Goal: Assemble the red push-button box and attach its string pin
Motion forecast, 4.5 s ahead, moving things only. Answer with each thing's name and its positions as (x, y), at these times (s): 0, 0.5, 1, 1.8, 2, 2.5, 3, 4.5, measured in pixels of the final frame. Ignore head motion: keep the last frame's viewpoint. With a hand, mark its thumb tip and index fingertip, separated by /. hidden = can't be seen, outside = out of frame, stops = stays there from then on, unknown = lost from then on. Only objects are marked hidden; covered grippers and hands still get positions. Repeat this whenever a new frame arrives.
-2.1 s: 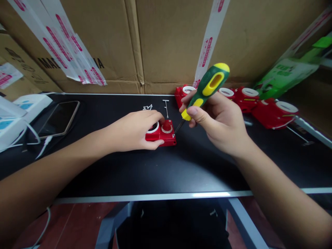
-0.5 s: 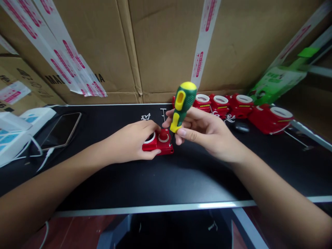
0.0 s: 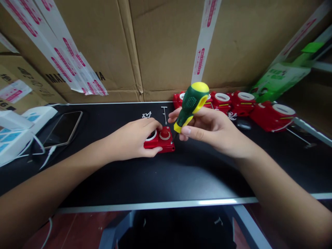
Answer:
green and yellow screwdriver: (188, 111) (182, 110) (189, 108) (184, 107) (181, 109) (184, 107) (188, 109) (190, 112)

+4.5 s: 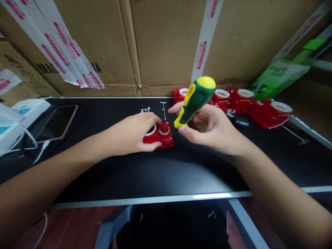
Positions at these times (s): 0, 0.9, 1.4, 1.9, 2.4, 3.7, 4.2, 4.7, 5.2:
green and yellow screwdriver: (191, 107) (188, 105) (184, 104) (191, 106) (197, 108) (188, 107) (186, 109) (189, 108) (191, 108)
right hand: (175, 137)/(172, 117) (185, 114)/(179, 100) (182, 116)/(174, 104) (175, 133)/(185, 111) (176, 134)/(188, 110) (175, 134)/(181, 115) (185, 130)/(171, 107) (176, 131)/(181, 114) (184, 127)/(179, 113)

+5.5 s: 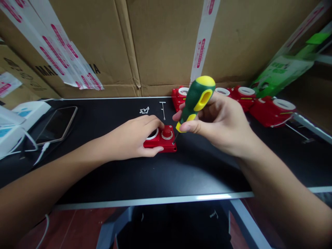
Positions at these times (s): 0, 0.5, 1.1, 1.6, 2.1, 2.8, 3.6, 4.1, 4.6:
red push-button box: (160, 140) (160, 139) (159, 140) (158, 140) (159, 140) (123, 123) (107, 137) stops
green and yellow screwdriver: (192, 107) hidden (186, 109) (190, 101) (190, 116) (184, 120) (180, 119) stops
short white string: (144, 110) (144, 110) (144, 110) (144, 110) (144, 110) (144, 110) (144, 110) (125, 102) (140, 98)
small silver screw: (162, 109) (162, 109) (162, 109) (162, 109) (162, 109) (162, 109) hidden hidden (159, 101)
left hand: (160, 146)/(162, 132) (158, 146)/(163, 131) (166, 146)/(161, 133) (164, 146)/(163, 131) (161, 148)/(174, 146) (137, 115)/(130, 122) (142, 116)/(144, 112) (127, 95)/(127, 98) (135, 98)/(140, 99)
right hand: (174, 132)/(184, 113) (195, 106)/(178, 93) (173, 112)/(205, 102) (177, 99)/(190, 89) (180, 120)/(187, 122) (181, 121)/(183, 121) unknown

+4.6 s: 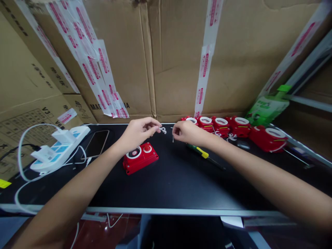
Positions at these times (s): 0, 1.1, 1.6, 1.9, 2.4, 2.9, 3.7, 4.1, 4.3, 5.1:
short white string: (162, 129) (180, 158) (180, 156) (177, 159) (181, 161) (181, 161) (179, 160) (180, 163) (180, 160) (182, 160)
small silver screw: (172, 128) hidden hidden hidden hidden hidden hidden hidden hidden (188, 152)
left hand: (158, 129)/(160, 128) (184, 156)/(180, 153) (183, 156)/(180, 151) (182, 155)/(180, 154) (181, 154)/(179, 155) (180, 154)/(178, 156) (179, 157)/(177, 159) (181, 155)/(177, 158) (180, 152)/(177, 156) (182, 159)/(177, 162)
right hand: (171, 136)/(171, 134) (185, 158)/(184, 159) (184, 157)/(185, 156) (185, 156)/(185, 157) (185, 157)/(186, 156) (186, 155)/(185, 154) (185, 157)/(184, 156) (185, 160)/(189, 154) (186, 162)/(189, 156) (190, 154)/(188, 155)

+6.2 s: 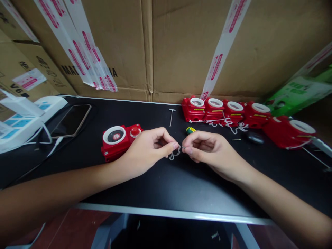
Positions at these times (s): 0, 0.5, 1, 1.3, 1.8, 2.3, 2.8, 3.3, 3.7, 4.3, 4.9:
short white string: (175, 153) (174, 153) (174, 153) (180, 150) (181, 152) (177, 155) (175, 158) (176, 159) (176, 159) (180, 160) (183, 163)
small silver screw: (181, 147) (181, 147) (181, 148) (181, 149) (182, 151) (182, 150) hidden hidden hidden (186, 151) (187, 155)
left hand: (180, 145)/(174, 148) (180, 146)/(175, 149) (181, 148)/(176, 149) (182, 152)/(178, 150) (185, 156)/(179, 149) (184, 154)/(179, 149) (185, 154)/(183, 149) (187, 157)/(182, 151) (185, 154)/(184, 150) (184, 156)/(183, 153) (185, 153)/(185, 156)
right hand: (182, 154)/(185, 149) (179, 157)/(182, 152) (179, 156)/(183, 152) (179, 156)/(183, 153) (180, 157)/(183, 154) (183, 152)/(184, 154) (186, 150)/(186, 154) (187, 151)/(187, 156) (190, 152)/(187, 154) (190, 152)/(188, 155) (192, 156)/(190, 159)

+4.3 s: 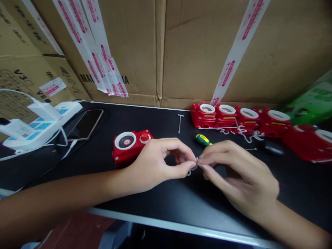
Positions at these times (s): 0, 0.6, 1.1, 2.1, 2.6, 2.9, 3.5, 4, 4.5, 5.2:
green and yellow screwdriver: (204, 141) (204, 141) (204, 141) (204, 141) (217, 140) (273, 129) (269, 146) (248, 142) (221, 141) (215, 148)
short white string: (191, 169) (195, 173) (193, 173) (191, 164) (189, 171) (184, 164) (185, 163) (181, 158) (179, 158) (179, 153)
small silver screw: (197, 160) (199, 165) (197, 167) (192, 164) (192, 154) (187, 145) (188, 147) (182, 140) stops
left hand: (195, 166)/(194, 163) (196, 163)/(197, 166) (197, 168)/(195, 167) (187, 166)/(188, 168) (194, 154)/(187, 158) (188, 144)/(183, 148) (194, 147)/(185, 150) (188, 141)/(180, 144) (182, 138)/(176, 140) (182, 142)/(178, 138)
right hand: (202, 162)/(200, 165) (205, 166)/(204, 170) (201, 167)/(200, 170) (195, 167)/(197, 164) (211, 140)/(210, 134) (280, 111)/(271, 117) (280, 140)/(265, 137) (245, 143)/(243, 137) (227, 128)/(223, 141) (213, 136)/(209, 151)

